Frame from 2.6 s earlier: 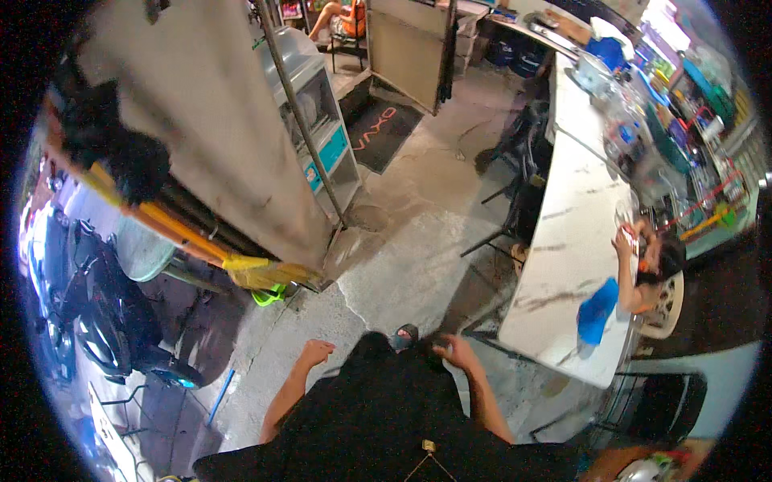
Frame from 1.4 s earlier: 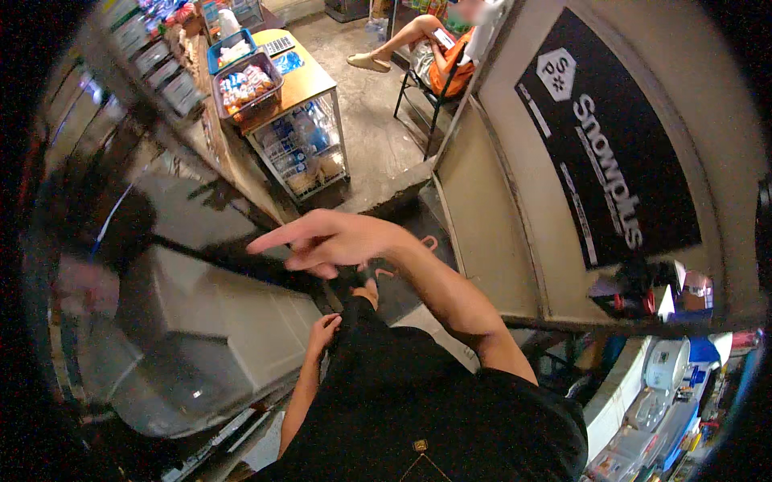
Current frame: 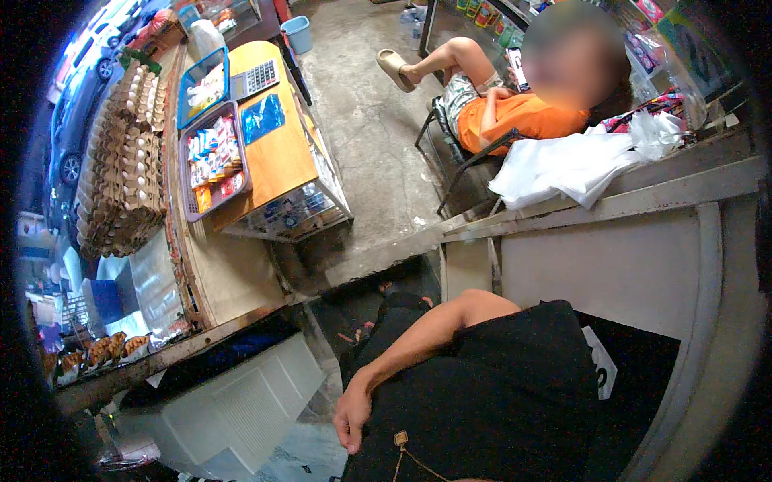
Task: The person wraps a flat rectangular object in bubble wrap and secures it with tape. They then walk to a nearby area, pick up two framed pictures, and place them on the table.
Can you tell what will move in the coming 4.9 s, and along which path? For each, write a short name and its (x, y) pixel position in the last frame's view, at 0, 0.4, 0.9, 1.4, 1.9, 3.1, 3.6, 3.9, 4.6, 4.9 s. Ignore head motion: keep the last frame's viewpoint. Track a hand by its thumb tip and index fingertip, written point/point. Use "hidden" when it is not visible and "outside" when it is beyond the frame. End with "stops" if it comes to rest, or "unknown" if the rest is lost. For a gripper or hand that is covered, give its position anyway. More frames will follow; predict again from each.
left hand: (344, 390)/(346, 389) (363, 404)/(364, 401) (390, 439)/(393, 436) (360, 476)/(364, 471) outside outside outside outside (144, 469)/(145, 467) (144, 461)/(145, 461)
right hand: (352, 452)/(370, 443) (374, 471)/(382, 460) outside outside outside outside/(198, 478) (180, 467)/(182, 465) (150, 467)/(151, 465) (135, 441)/(137, 441) (113, 432)/(114, 431)

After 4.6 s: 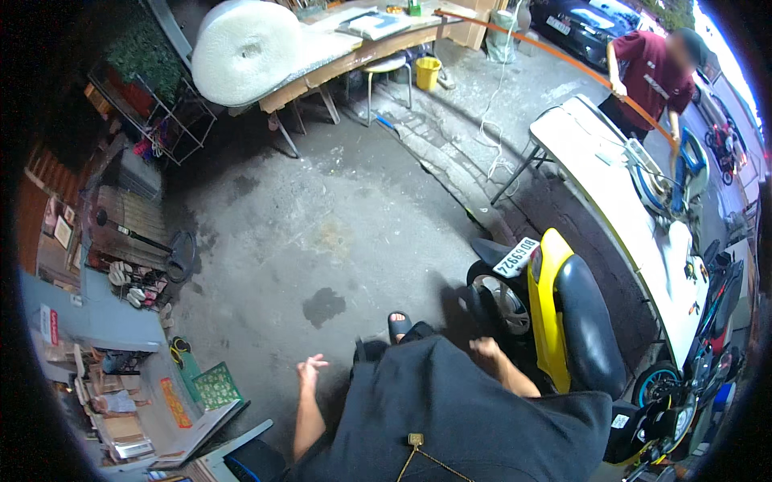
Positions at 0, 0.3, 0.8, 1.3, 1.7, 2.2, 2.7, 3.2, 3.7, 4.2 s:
left hand: (312, 359)/(322, 360) (322, 326)/(328, 330) (318, 91)/(320, 94) (372, 34)/(368, 33) (396, 25)/(398, 24) stops
right hand: (468, 342)/(471, 347) (411, 194)/(414, 198) (444, 149)/(446, 157) (414, 27)/(416, 29) (417, 12)/(419, 18) (419, 23)/(420, 25) (396, 28)/(396, 29) (392, 31)/(396, 34) (398, 27)/(400, 29) (399, 32)/(400, 34)

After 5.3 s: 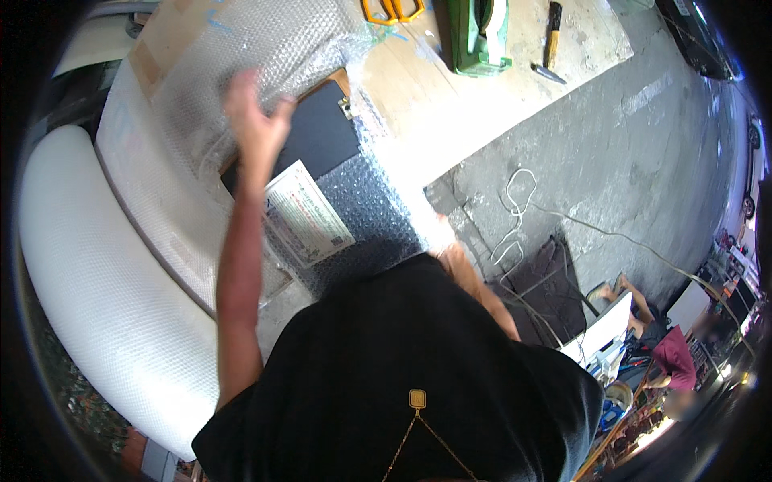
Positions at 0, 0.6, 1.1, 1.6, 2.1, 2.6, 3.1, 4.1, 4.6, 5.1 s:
flat black frame in bubble wrap: (323, 187) (316, 183) (289, 183) (288, 157) (309, 155) (303, 161) (303, 166) (292, 216) (253, 189) (273, 153)
left hand: (291, 101)/(268, 75) (186, 172)/(177, 172) (302, 294)/(283, 290) (306, 289)/(286, 288) (303, 243)/(293, 235) (317, 269)/(303, 269) (364, 319)/(355, 325) (367, 371)/(367, 366) (219, 331)/(218, 320) (185, 145)/(197, 146)
right hand: (421, 213)/(411, 207) (387, 245)/(385, 232) (277, 86)/(283, 58) (283, 203)/(255, 180) (307, 223)/(272, 230) (290, 235)/(285, 222) (295, 228)/(285, 222) (298, 223)/(279, 225) (298, 227)/(283, 224) (214, 119)/(209, 100)

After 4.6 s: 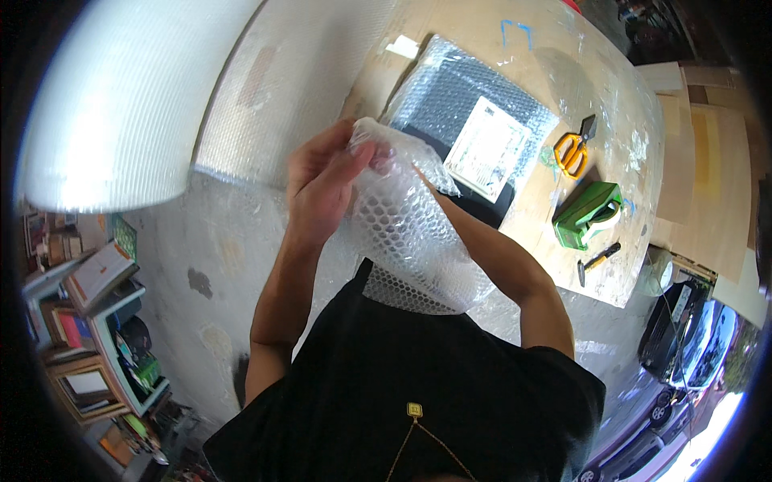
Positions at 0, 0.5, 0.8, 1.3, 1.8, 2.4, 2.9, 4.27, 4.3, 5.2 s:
flat black frame in bubble wrap: (464, 135) (457, 132) (459, 131) (458, 131) (460, 130) (443, 152) (440, 154) (458, 146) stops
left hand: (364, 149)/(379, 144) (437, 47)/(439, 58) (436, 53)/(434, 61) (441, 59)/(431, 64) (442, 57)/(434, 56) (424, 55)/(418, 51) (422, 54)/(416, 55) (432, 64)/(420, 58) (436, 66)/(424, 57) (381, 119)/(374, 129)
right hand: (379, 179)/(375, 163) (441, 61)/(450, 50) (441, 64)/(451, 56) (447, 74)/(450, 70) (452, 66)/(458, 70) (587, 244)/(588, 253) (561, 261)/(561, 259) (439, 64)/(441, 24) (439, 63)/(441, 24) (591, 249)/(581, 245)

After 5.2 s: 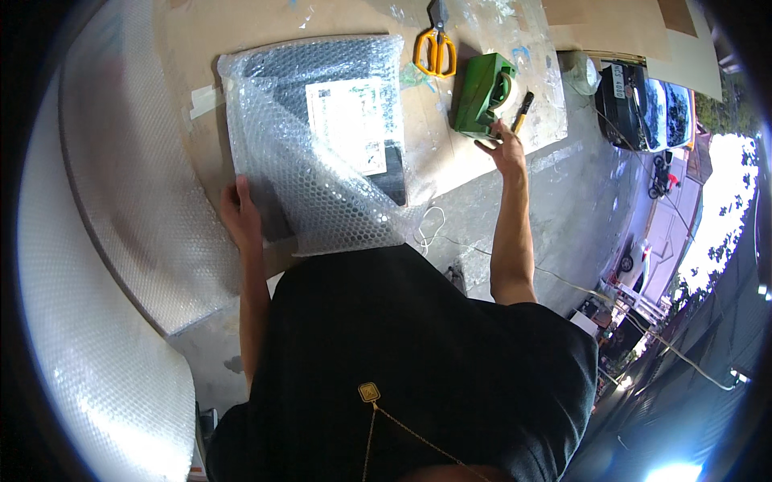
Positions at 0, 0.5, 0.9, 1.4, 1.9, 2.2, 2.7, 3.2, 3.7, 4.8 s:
flat black frame in bubble wrap: (320, 139) (318, 139) (320, 151) (317, 127) (326, 153) (324, 155) (336, 142) (365, 168) (367, 164) (340, 150)
short strip of tape: hidden (500, 139) (239, 172) hidden hidden hidden hidden hidden hidden hidden
left hand: (240, 180)/(243, 186) (247, 184)/(249, 192) (251, 186)/(254, 189) (234, 172)/(224, 168) (284, 231)/(295, 209) (308, 252)/(318, 245) (290, 242)/(296, 224) (372, 156)/(371, 134) (335, 180)/(349, 167) (405, 74)/(392, 59)
right hand: (504, 121)/(492, 122) (485, 145)/(489, 139) (248, 171)/(244, 165) (237, 169)/(217, 144) (421, 185)/(428, 165) (388, 216)/(404, 190) (388, 208)/(398, 198) (386, 205)/(398, 192) (392, 208)/(391, 203) (385, 198)/(381, 197)

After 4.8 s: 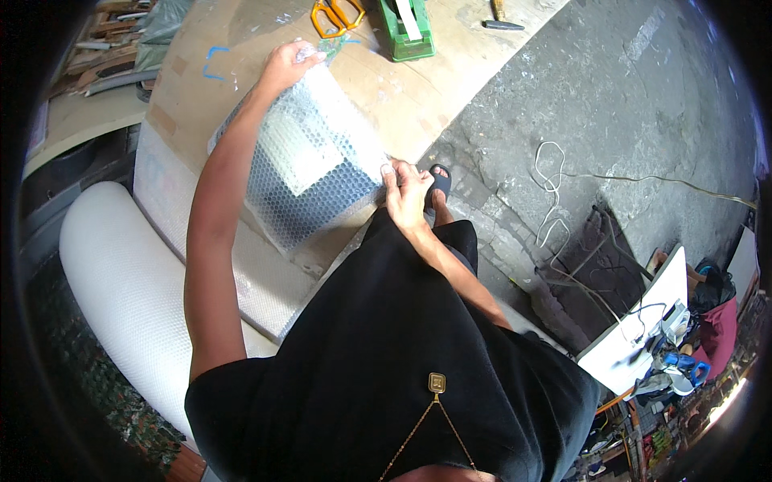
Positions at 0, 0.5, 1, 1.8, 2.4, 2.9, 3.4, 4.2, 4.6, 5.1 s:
flat black frame in bubble wrap: (308, 154) (306, 155) (298, 153) (187, 144) (240, 145) (244, 162) (248, 163) (228, 203) (224, 235) (222, 242)
short strip of tape: hidden hidden hidden hidden hidden hidden (423, 25) (172, 241) (172, 222) (164, 227)
left hand: (321, 56)/(309, 53) (333, 74)/(320, 63) (322, 56)/(314, 48) (173, 84)/(147, 49) (180, 246)/(166, 245) (179, 248)/(175, 248) (174, 243)/(173, 246) (183, 237)/(178, 238) (181, 235)/(176, 238) (177, 251)/(170, 247)
right hand: (384, 170)/(386, 169) (373, 136)/(380, 123) (326, 75)/(338, 80) (185, 79)/(205, 76) (171, 237)/(169, 229) (272, 74)/(278, 52) (429, 27)/(424, 30) (185, 248)/(179, 237) (188, 231)/(184, 216) (182, 223)/(182, 206)

